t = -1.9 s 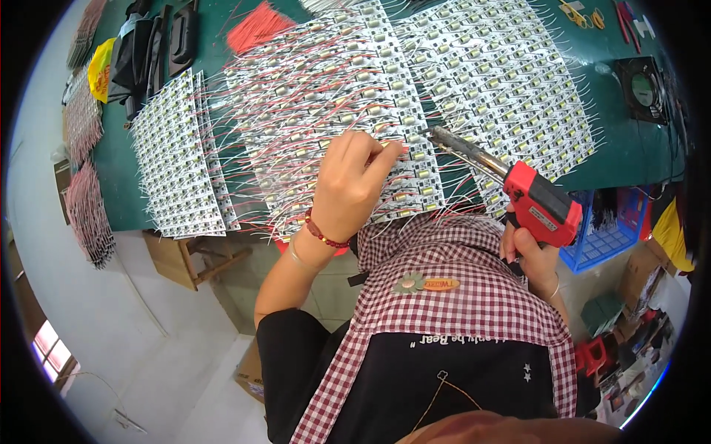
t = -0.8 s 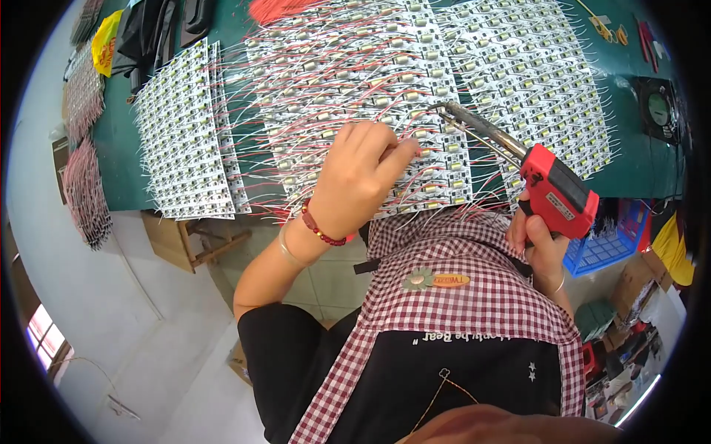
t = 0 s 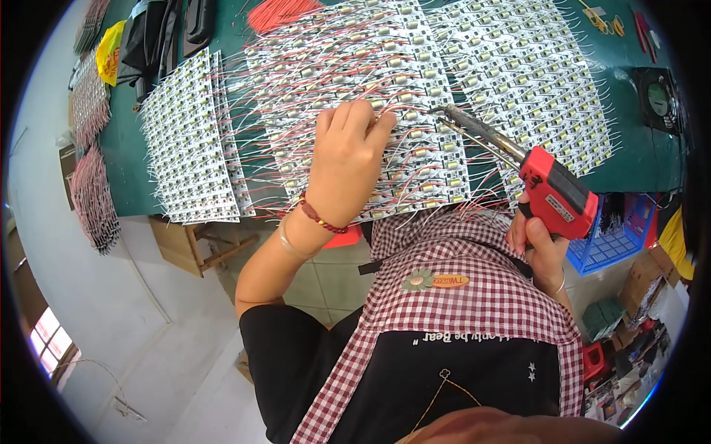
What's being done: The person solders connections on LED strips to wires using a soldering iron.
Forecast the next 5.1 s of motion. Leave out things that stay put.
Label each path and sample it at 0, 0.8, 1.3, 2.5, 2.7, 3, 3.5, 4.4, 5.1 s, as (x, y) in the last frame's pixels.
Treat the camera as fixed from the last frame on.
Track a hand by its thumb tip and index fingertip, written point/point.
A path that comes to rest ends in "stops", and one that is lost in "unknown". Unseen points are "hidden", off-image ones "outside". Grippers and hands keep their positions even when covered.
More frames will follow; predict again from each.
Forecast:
red and black soldering gun: (548, 181) (549, 187) (549, 184) (528, 187) (525, 188) (528, 190) (527, 191) (522, 190) (552, 193)
left hand: (375, 138)/(390, 122) (388, 142)/(410, 124) (391, 134)/(411, 118) (382, 137)/(404, 124) (385, 138)/(405, 126) (389, 139)/(411, 128) (391, 141)/(410, 128) (390, 139)/(409, 129) (389, 158)/(398, 144)
right hand: (532, 220)/(521, 193) (530, 225)/(521, 199) (533, 221)/(522, 195) (509, 226)/(506, 217) (505, 228)/(504, 216) (508, 230)/(508, 217) (504, 231)/(504, 215) (501, 234)/(500, 214) (528, 227)/(525, 195)

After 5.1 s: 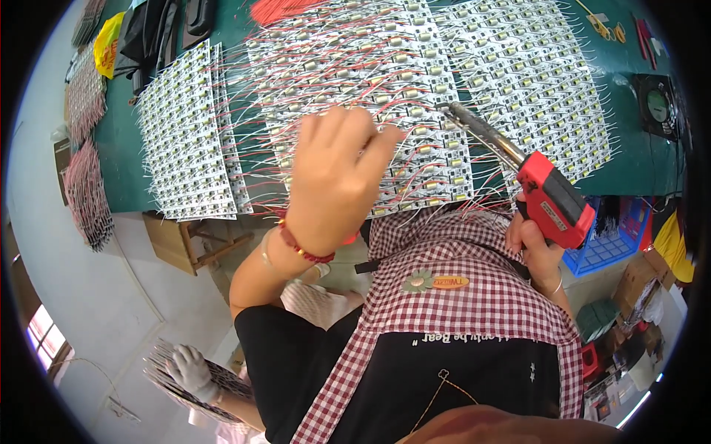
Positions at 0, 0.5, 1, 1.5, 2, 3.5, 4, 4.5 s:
red and black soldering gun: (544, 189) (543, 195) (530, 195) (540, 190) (534, 197) (522, 200) (531, 198) (527, 210)
left hand: (378, 151)/(386, 136) (383, 149)/(406, 137) (394, 154)/(406, 144) (388, 149)/(409, 136) (384, 154)/(405, 139) (393, 161)/(397, 146) (372, 171)/(376, 157) (392, 176)/(405, 161)
right hand: (520, 222)/(517, 191) (521, 230)/(517, 196) (510, 232)/(507, 200) (519, 225)/(514, 195) (512, 233)/(508, 202) (497, 239)/(496, 224) (507, 234)/(505, 216) (508, 246)/(505, 222)

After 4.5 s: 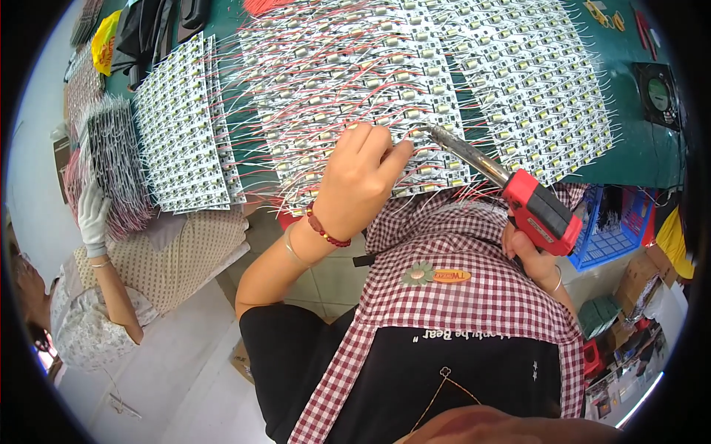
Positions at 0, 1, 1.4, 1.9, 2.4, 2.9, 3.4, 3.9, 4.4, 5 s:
red and black soldering gun: (530, 201) (523, 205) (518, 205) (519, 206) (514, 207) (618, 200) hidden hidden (630, 200) (578, 186)
left hand: (391, 162)/(403, 147) (384, 148)/(402, 138) (381, 142)/(399, 137) (381, 142)/(400, 136) (382, 143)/(400, 137) (385, 140)/(400, 136) (367, 140)/(376, 141) (299, 169)/(310, 160) (369, 158)/(382, 150) (380, 169)/(401, 157)
right hand: (510, 237)/(507, 212) (498, 243)/(495, 222) (495, 243)/(492, 224) (493, 243)/(492, 226) (492, 244)/(492, 228) (600, 234)/(585, 191) unknown

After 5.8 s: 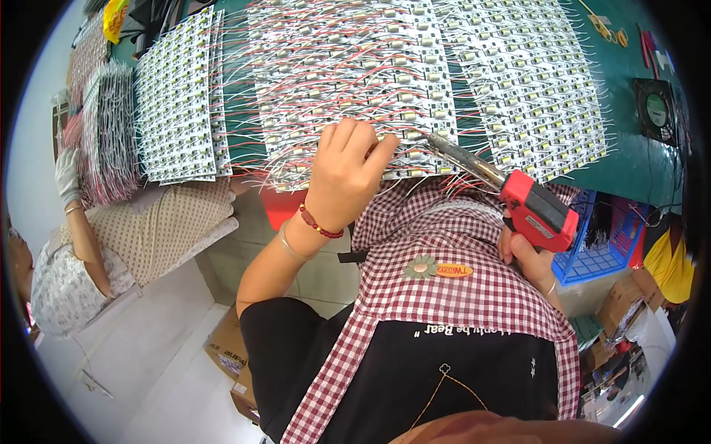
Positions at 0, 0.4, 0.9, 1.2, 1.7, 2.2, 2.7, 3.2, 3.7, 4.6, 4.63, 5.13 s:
red and black soldering gun: (528, 201) (508, 205) (511, 211) (507, 212) (515, 217) (517, 215) (531, 213) (543, 214) (525, 222) (505, 219) (505, 219) (515, 221)
left hand: (378, 153)/(390, 142) (384, 159)/(390, 142) (383, 153)/(397, 140) (383, 149)/(397, 138) (385, 147)/(398, 135) (386, 146)/(399, 135) (356, 149)/(362, 136) (383, 161)/(401, 153) (383, 164)/(395, 156) (386, 160)/(397, 155) stops
right hand: (511, 239)/(505, 209) (491, 240)/(491, 227) (489, 250)/(487, 233) (486, 249)/(485, 233) (489, 247)/(490, 241) (492, 245)/(492, 236) (500, 245)/(505, 210) (517, 243)/(517, 206) (498, 255)/(497, 231) (488, 253)/(487, 239) stops

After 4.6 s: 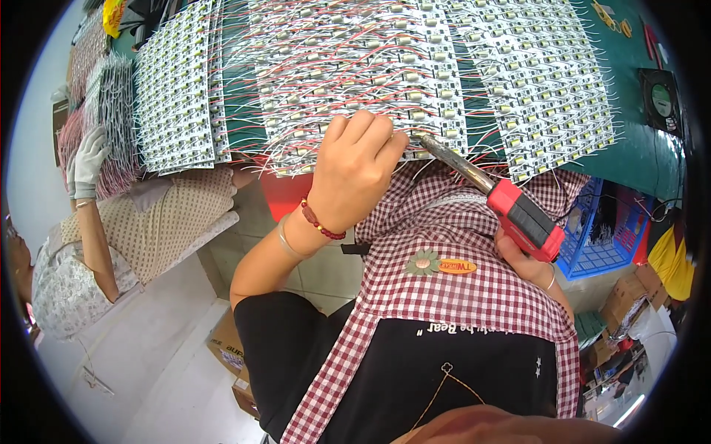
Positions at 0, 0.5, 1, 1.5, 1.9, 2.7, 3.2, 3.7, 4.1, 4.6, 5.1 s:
red and black soldering gun: (513, 210) (523, 212) (548, 208) (529, 220) (524, 217) (520, 218) (527, 219) (560, 208) (587, 189) (595, 189) (600, 185)
LED strip panel covered with red and white wires: (358, 62) (358, 62) (358, 62) (358, 62) (358, 62) (358, 62) (358, 62) (358, 62) (358, 62) (342, 63) (336, 80)
left hand: (391, 145)/(402, 140) (389, 144)/(399, 139) (335, 150)/(345, 139) (389, 170)/(405, 162) (393, 170)/(407, 163) (398, 171)/(406, 159) (395, 171)/(405, 159) (351, 201)/(356, 190) (356, 199)/(360, 197) (341, 150)/(350, 152) (352, 155)/(345, 148)
right hand: (495, 244)/(494, 230) (497, 243)/(496, 227) (519, 239)/(520, 202) (505, 251)/(503, 237) (501, 249)/(498, 235) (500, 249)/(500, 236) (502, 246)/(501, 234) (536, 238)/(530, 206) (568, 221)/(558, 184) (575, 215)/(569, 181) (582, 209)/(574, 176)

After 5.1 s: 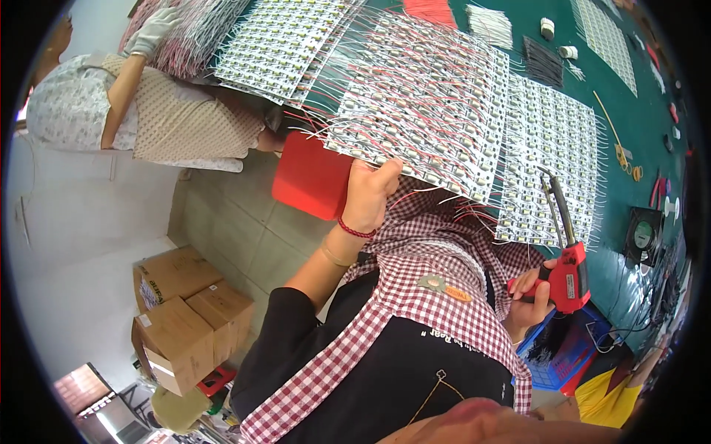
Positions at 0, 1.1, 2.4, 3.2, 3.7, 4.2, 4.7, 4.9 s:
red and black soldering gun: (568, 270) (584, 270) (591, 258) (559, 266) (567, 260) (610, 262) (611, 248) (607, 239)
LED strip panel covered with red and white wires: (424, 103) (323, 29) (289, 31) stops
left hand: (399, 161)/(397, 153) (299, 110)/(292, 106) (431, 154)/(432, 134) (513, 267)/(514, 257) (524, 252)/(524, 248) (488, 103)/(483, 102) (418, 36)/(415, 27) (452, 33)/(452, 21)
right hand: (548, 283)/(549, 260) (564, 279)/(568, 259) (571, 273)/(575, 248) (519, 270)/(530, 263) (529, 265)/(546, 252) (585, 262)/(595, 249) (587, 251)/(596, 239) (584, 244)/(591, 230)

